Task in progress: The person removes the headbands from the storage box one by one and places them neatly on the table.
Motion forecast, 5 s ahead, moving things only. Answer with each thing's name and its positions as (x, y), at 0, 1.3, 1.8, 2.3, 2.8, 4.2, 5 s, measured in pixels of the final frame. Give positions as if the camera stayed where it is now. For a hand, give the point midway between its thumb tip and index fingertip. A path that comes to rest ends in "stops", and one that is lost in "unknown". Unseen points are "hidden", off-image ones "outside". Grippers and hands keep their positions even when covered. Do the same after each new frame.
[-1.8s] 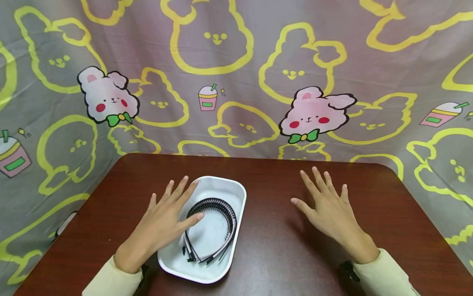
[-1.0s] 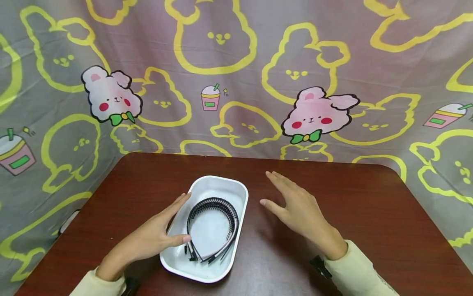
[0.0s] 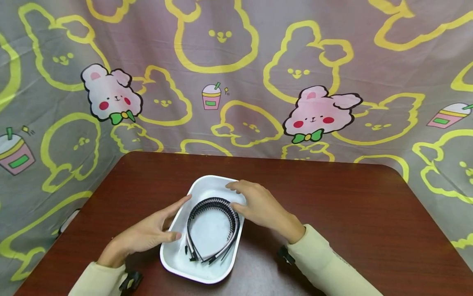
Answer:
black toothed headband: (214, 199) (214, 199) (214, 199) (214, 198) (213, 196) (240, 166) (263, 157)
right hand: (228, 196) (221, 202) (220, 202) (221, 202) (221, 200) (246, 169) (270, 159)

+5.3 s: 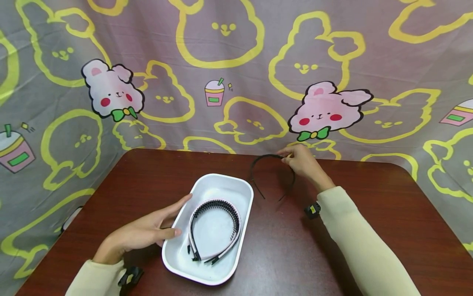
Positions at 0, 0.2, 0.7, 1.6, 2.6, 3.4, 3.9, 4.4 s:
right hand: (280, 157) (283, 158) (284, 161) (284, 159) (283, 159) (284, 157) (279, 160) (264, 172)

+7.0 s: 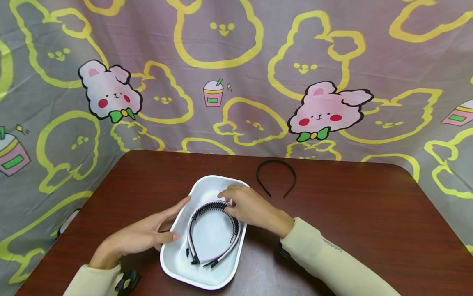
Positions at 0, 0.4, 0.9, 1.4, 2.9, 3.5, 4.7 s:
pale pink toothed headband: (217, 201) (217, 201) (217, 201) (216, 199) (229, 184) (245, 176) (286, 162)
right hand: (221, 205) (222, 205) (221, 206) (221, 202) (232, 185) (249, 177) (291, 163)

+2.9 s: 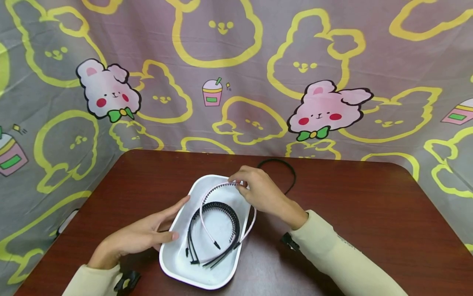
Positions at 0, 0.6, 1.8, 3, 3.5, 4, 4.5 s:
pale pink toothed headband: (228, 183) (245, 176) (285, 162) (311, 158) (315, 159) stops
right hand: (231, 184) (248, 177) (290, 163) (317, 158) (320, 159) stops

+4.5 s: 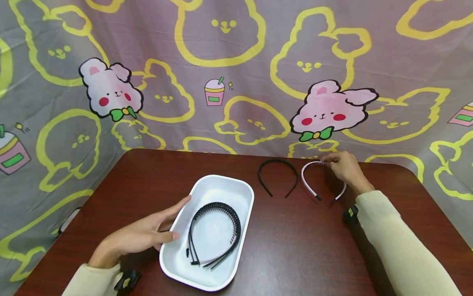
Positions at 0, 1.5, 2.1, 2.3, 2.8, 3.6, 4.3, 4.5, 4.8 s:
right hand: (326, 162) (322, 163) (323, 162) (323, 161) (320, 158) (308, 161) (296, 168) (291, 171) (283, 175)

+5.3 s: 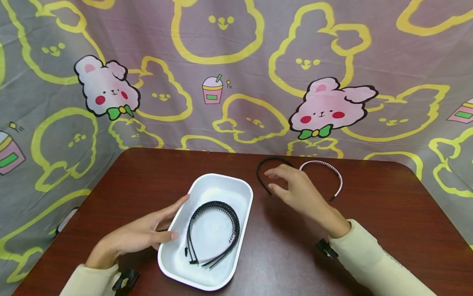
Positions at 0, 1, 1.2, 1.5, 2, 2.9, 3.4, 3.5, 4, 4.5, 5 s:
right hand: (268, 181) (237, 197) (232, 200) (225, 202) (222, 205) (221, 205) (221, 205) (222, 205) (221, 205) (221, 202) (222, 196)

